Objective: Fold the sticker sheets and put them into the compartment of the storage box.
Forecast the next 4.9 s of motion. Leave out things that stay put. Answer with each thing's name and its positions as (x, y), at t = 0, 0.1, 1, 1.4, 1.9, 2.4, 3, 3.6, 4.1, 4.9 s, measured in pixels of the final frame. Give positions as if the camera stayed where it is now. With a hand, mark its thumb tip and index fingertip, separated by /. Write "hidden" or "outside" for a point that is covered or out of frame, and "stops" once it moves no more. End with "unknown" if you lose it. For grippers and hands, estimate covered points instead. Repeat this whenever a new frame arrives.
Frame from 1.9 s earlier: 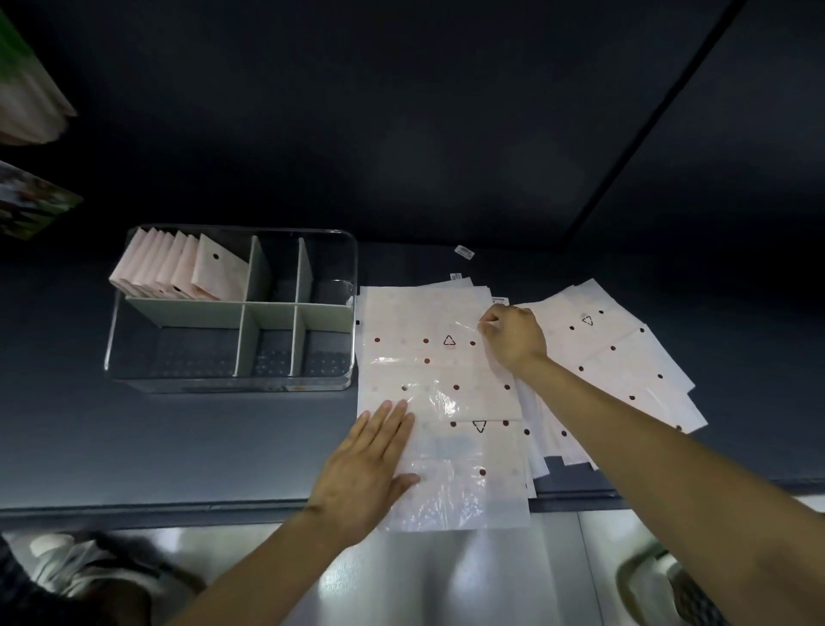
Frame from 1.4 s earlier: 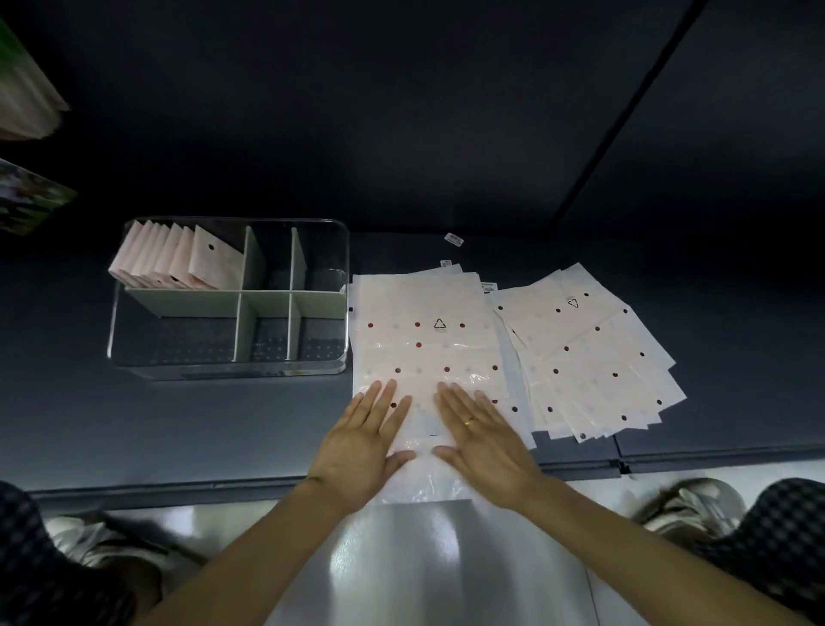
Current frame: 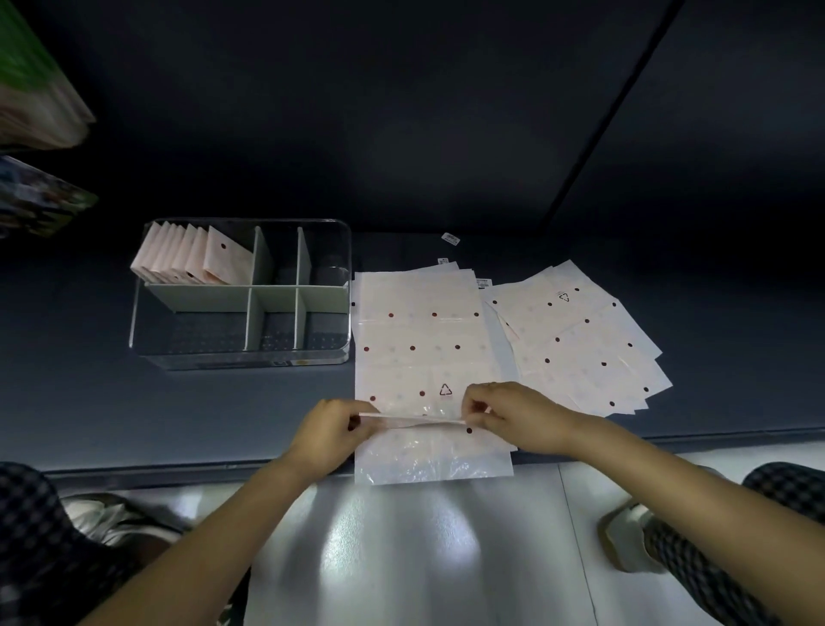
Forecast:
pink dotted sheet: (415, 419) (411, 413) (423, 394) (416, 389) (432, 391) (441, 398) (442, 439) (432, 410) (441, 409) (441, 401)
left hand: (380, 422)/(382, 424) (377, 417)/(374, 428) (423, 445)/(415, 384) (422, 445)/(416, 385) (419, 444)/(428, 396) (430, 433)/(425, 396) (411, 490)/(420, 456) (409, 433)/(404, 437) (431, 437)/(428, 389) (417, 414)/(446, 384)
right hand: (468, 412)/(470, 421) (456, 406)/(452, 405) (440, 365)/(442, 357) (412, 414)/(424, 365) (461, 380)/(465, 351) (474, 397)/(478, 388) (491, 449)/(479, 456) (442, 422)/(467, 436) (438, 418)/(466, 427) (460, 384)/(468, 411)

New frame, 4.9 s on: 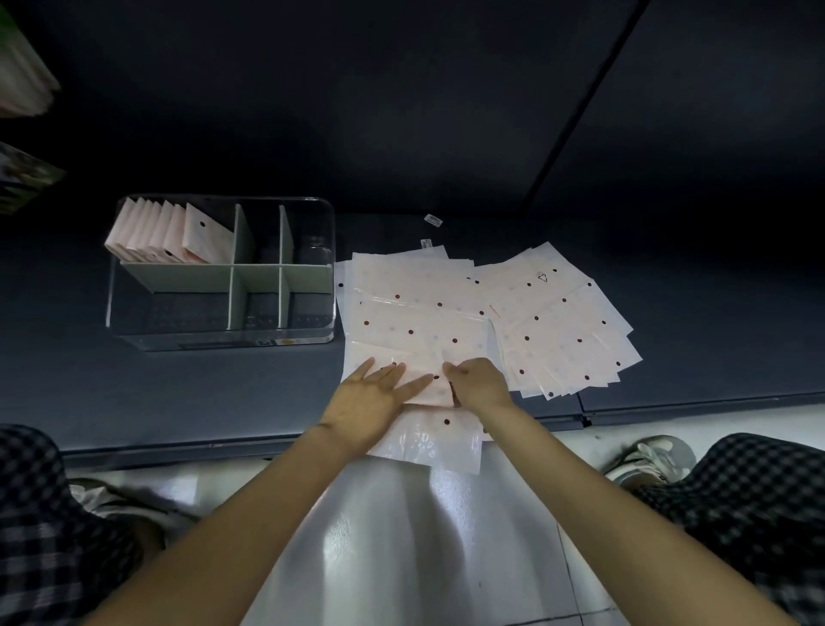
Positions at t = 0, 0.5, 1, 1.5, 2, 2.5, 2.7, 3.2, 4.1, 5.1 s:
pink dotted sheet: (425, 377) (405, 363) (267, 211) (210, 212) (193, 215) (208, 235) stops
pink dotted sheet: (415, 338) (415, 338) (415, 338) (415, 338) (415, 338) (415, 338) (414, 362) (417, 353) stops
left hand: (402, 390)/(430, 361) (391, 351)/(372, 368) (208, 223)/(215, 216) (177, 238)/(188, 239) (169, 240)/(180, 226) (258, 268)/(260, 264) (376, 409)/(381, 359) (381, 433)/(391, 425) (411, 432)/(405, 379) (400, 433)/(405, 392)
right hand: (444, 361)/(451, 386) (421, 345)/(431, 348) (290, 207)/(285, 212) (229, 205)/(232, 211) (190, 246)/(204, 236) (370, 336)/(365, 312) (433, 454)/(435, 392) (473, 433)/(451, 420) (455, 310)/(474, 318) (476, 403)/(482, 385)

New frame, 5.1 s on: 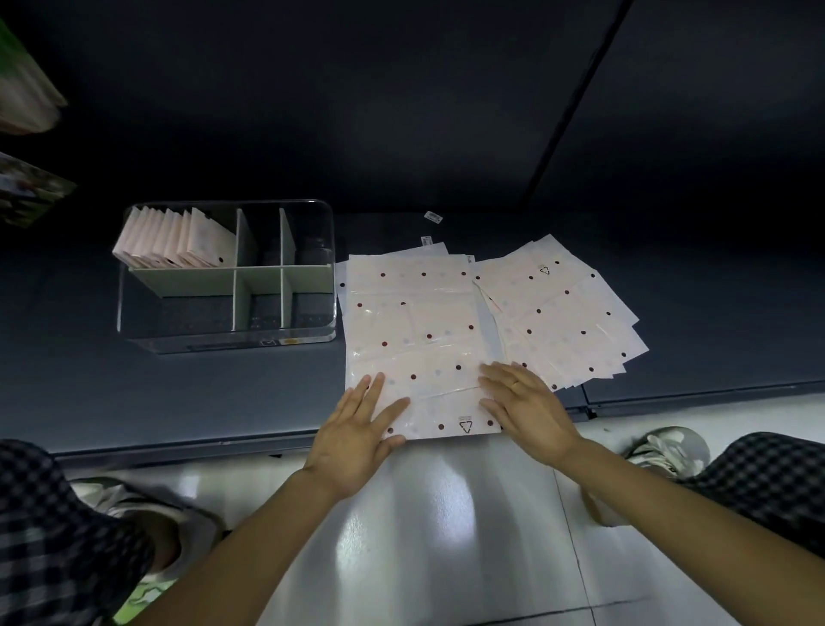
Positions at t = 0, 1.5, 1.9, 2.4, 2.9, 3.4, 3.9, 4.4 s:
pink dotted sheet: (419, 351) (429, 380) (418, 387) (428, 383) (443, 385) (428, 406) (424, 381) (425, 376)
left hand: (403, 428)/(407, 388) (420, 423)/(413, 370) (426, 416)/(411, 372) (417, 421)/(414, 365) (433, 416)/(427, 379) (391, 447)/(415, 417) (400, 398)/(394, 402) (424, 405)/(423, 368)
right hand: (478, 397)/(484, 379) (457, 347)/(458, 353) (414, 384)/(411, 354) (467, 413)/(480, 365) (509, 424)/(491, 416) (456, 461)/(436, 423) (438, 396)/(446, 389) (436, 387)/(450, 379)

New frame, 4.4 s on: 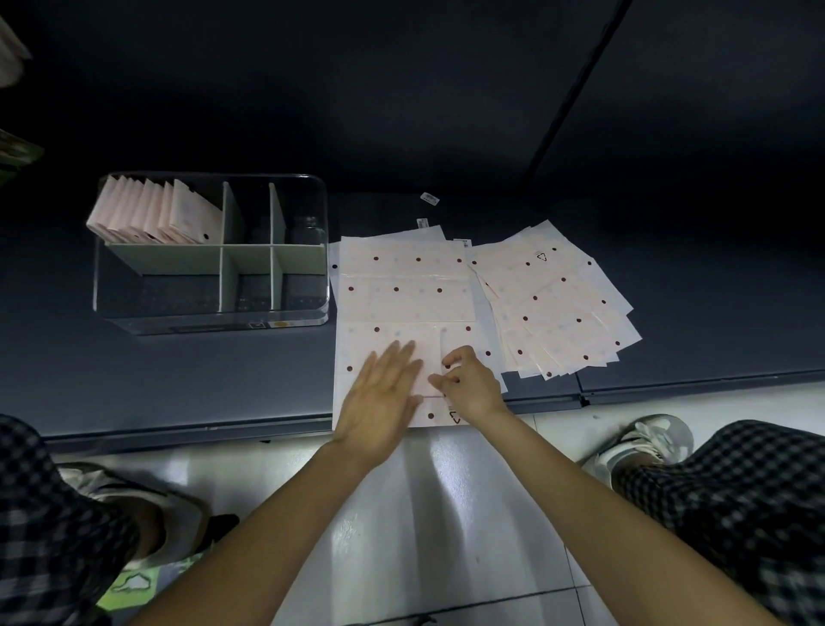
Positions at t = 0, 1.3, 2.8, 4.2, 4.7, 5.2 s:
pink dotted sheet: (419, 361) (414, 362) (187, 191) (198, 213) stops
pink dotted sheet: (404, 310) (404, 310) (404, 310) (414, 341) (425, 345) (425, 369)
left hand: (419, 392)/(419, 354) (415, 406)/(410, 352) (175, 227)/(188, 224) (392, 397)/(395, 401) (384, 328)/(382, 303) (396, 382)/(395, 357)
right hand: (431, 373)/(445, 365) (439, 410)/(439, 400) (200, 202)/(206, 210) (479, 398)/(467, 400) (448, 311)/(464, 318) (470, 356)/(468, 358)

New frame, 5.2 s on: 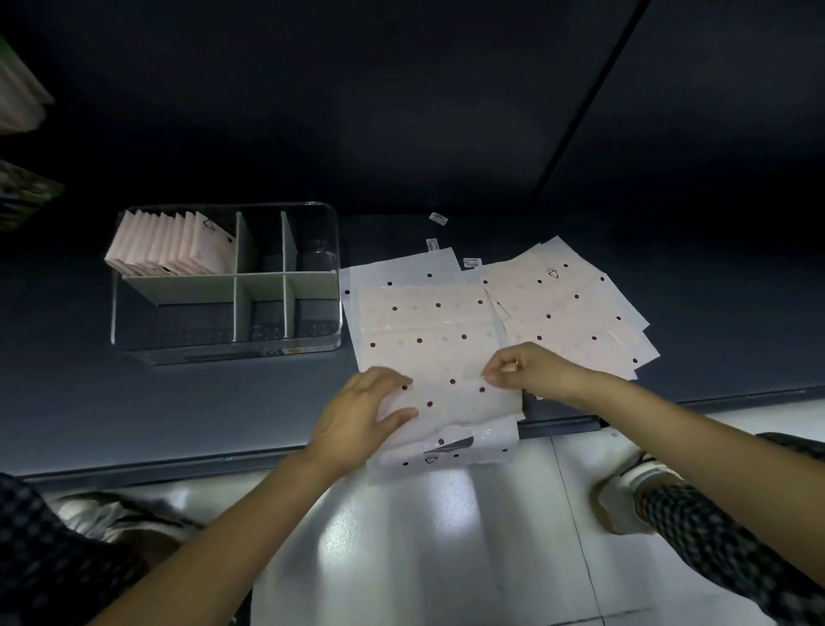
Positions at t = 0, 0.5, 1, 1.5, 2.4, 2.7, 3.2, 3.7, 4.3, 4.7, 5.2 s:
pink dotted sheet: (438, 391) (426, 334) (415, 337) (428, 336) (419, 374) (409, 407) (429, 362) (417, 363) (433, 366) (438, 367) (426, 420)
left hand: (411, 408)/(408, 382) (418, 429)/(407, 373) (421, 428)/(404, 372) (413, 421)/(408, 367) (399, 404)/(393, 360) (372, 407)/(387, 404) (399, 372)/(383, 330) (421, 415)/(403, 358) (418, 416)/(401, 357) (415, 398)/(403, 360) (406, 473)/(412, 431)
right hand: (484, 379)/(483, 381) (465, 278)/(463, 285) (451, 319)/(444, 311) (491, 399)/(496, 364) (453, 382)/(453, 380) (458, 411)/(457, 406) (440, 352)/(457, 348) (406, 361)/(408, 331) (467, 361)/(471, 331) (473, 357)/(476, 348) (453, 451)/(454, 454)

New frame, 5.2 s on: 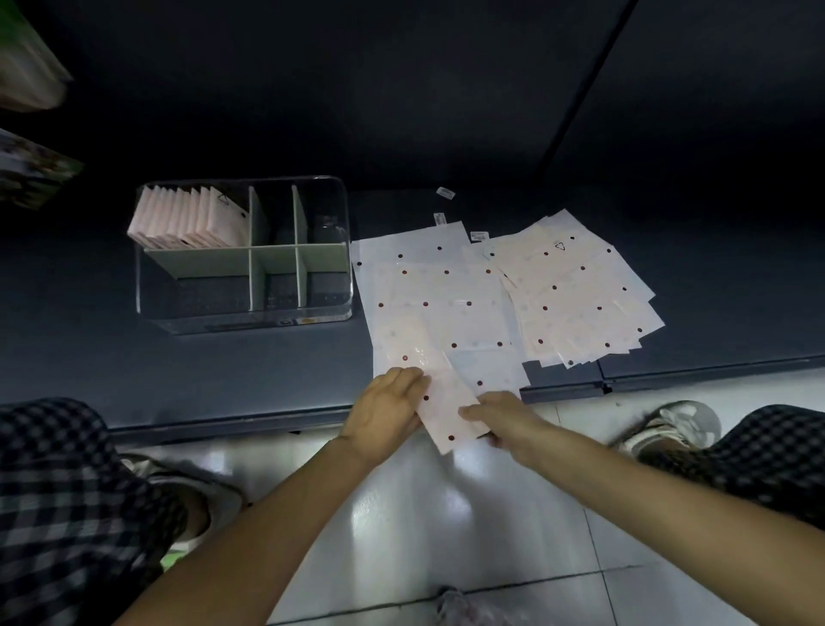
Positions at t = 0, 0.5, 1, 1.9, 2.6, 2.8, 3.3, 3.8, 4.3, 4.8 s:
pink dotted sheet: (434, 387) (422, 385) (413, 361) (417, 346) (371, 286) (334, 263) (237, 187) (223, 196) (227, 219) (220, 211)
left hand: (415, 435)/(421, 395) (397, 407)/(407, 395) (388, 373)/(377, 378) (389, 362)/(399, 354) (357, 294)/(361, 290) (317, 267)/(318, 267) (206, 235)/(201, 223) (182, 228)/(176, 210) (129, 226)/(138, 215) (120, 229)/(113, 216)
right hand: (460, 413)/(461, 416) (451, 416)/(431, 389) (436, 368)/(441, 385) (418, 351)/(427, 330) (397, 258)/(383, 270) (355, 263)/(347, 260) (257, 192)/(252, 191) (219, 209)/(237, 222) (202, 188)/(208, 217) (192, 189)/(221, 213)

